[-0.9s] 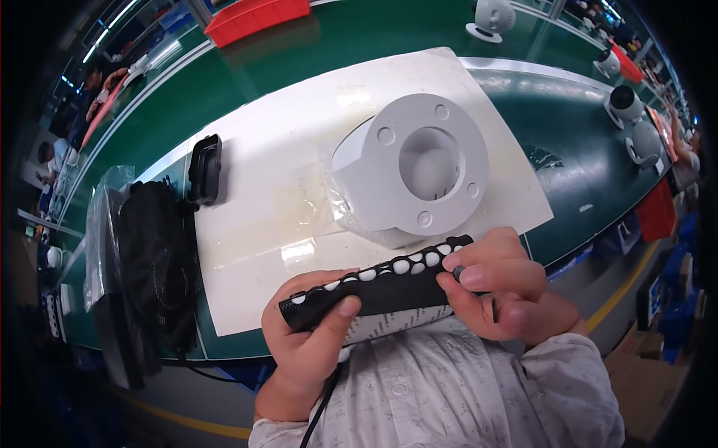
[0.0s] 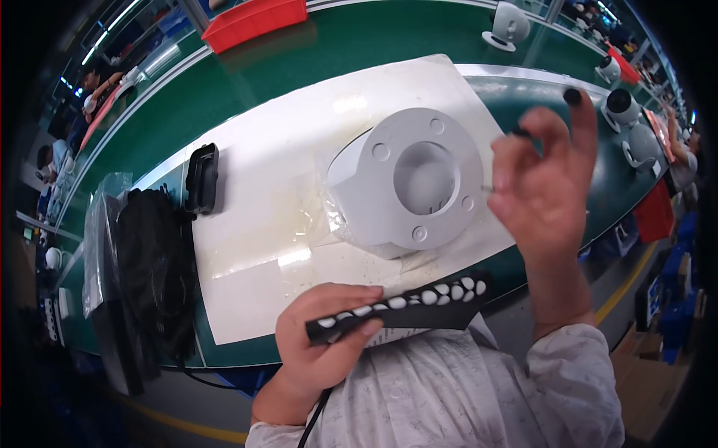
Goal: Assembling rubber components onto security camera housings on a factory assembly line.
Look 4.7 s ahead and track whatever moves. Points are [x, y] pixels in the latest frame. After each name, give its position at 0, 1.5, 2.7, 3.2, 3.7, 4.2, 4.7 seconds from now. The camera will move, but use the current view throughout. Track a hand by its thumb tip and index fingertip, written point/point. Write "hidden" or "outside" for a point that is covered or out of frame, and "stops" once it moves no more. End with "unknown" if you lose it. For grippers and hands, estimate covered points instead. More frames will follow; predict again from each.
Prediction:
black sheet of adhesive rubber pads: [402, 310] [425, 312] [424, 310] [426, 311] [422, 313] stops
round black rubber pad: [487, 188] [443, 137] hidden [441, 126] stops
round black rubber pad: [521, 132] [448, 87] [393, 160] [386, 153] stops
round black rubber pad: [572, 97] [485, 35] [391, 122] [411, 185] [425, 240] stops
left hand: [377, 320]/[369, 296] [402, 325]/[399, 300] [404, 320]/[398, 296] [405, 322]/[399, 296] [404, 321]/[398, 297] [405, 322]/[402, 298] [398, 321]/[397, 299]
right hand: [494, 206]/[569, 81] [458, 131]/[484, 28] [415, 160]/[392, 116] [443, 244]/[441, 215] [432, 243]/[427, 233] [457, 261]/[439, 227] [491, 262]/[474, 252]

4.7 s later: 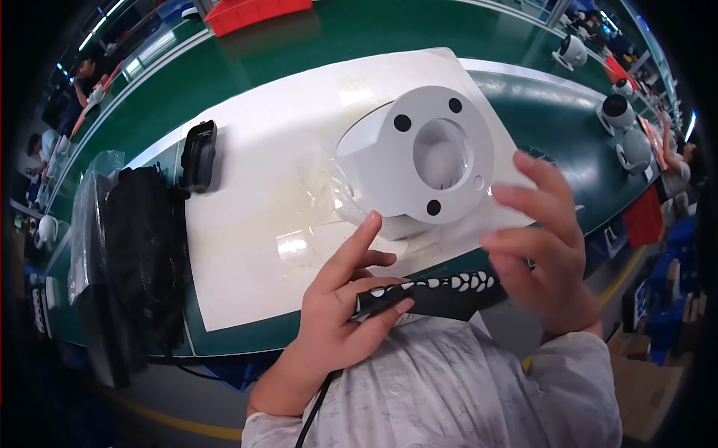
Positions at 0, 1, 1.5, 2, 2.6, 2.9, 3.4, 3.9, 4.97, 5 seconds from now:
black sheet of adhesive rubber pads: [429, 296] [421, 292] [422, 293] [423, 293] [422, 292] [423, 295] [423, 291] [420, 294] [403, 296] [405, 297]
left hand: [405, 302]/[406, 278] [402, 298]/[383, 285] [404, 301]/[386, 282] [401, 302]/[389, 281] [402, 301]/[392, 277] [403, 303]/[391, 279] [405, 300]/[392, 279] [399, 301]/[390, 282] [384, 299]/[371, 261] [382, 299]/[366, 254]
right hand: [500, 240]/[487, 227] [489, 192]/[488, 184] [485, 213]/[483, 197] [484, 194]/[486, 184] [491, 194]/[490, 183] [491, 201]/[486, 185] [494, 208]/[484, 181] [488, 220]/[503, 160] [406, 63]/[408, 60] [406, 70]/[406, 64]

